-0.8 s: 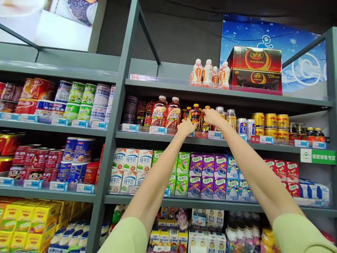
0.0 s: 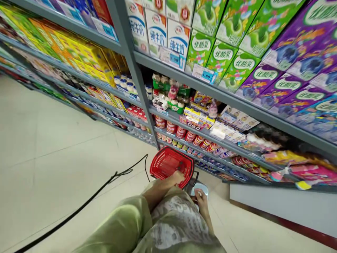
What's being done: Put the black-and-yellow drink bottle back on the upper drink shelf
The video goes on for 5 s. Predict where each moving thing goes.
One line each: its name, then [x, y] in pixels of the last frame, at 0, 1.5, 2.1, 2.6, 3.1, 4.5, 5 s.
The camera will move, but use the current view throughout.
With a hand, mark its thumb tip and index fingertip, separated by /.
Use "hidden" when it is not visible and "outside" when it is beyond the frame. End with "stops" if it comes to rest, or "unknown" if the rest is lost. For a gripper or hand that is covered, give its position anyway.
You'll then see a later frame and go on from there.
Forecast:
amber drink bottle with black label and black cap: hidden [177, 165] [178, 169] [178, 181] [167, 190] [172, 177] [185, 168]

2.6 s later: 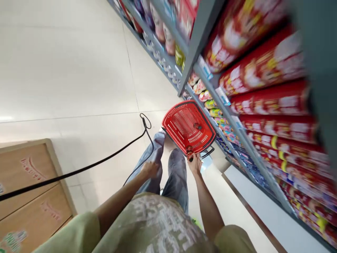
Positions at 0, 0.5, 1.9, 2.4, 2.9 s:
amber drink bottle with black label and black cap: [190, 155] [181, 194] hidden hidden hidden
left hand: [156, 168]/[156, 168] [168, 170]/[173, 158] unknown
right hand: [189, 159]/[191, 156] [187, 200]/[194, 195] unknown

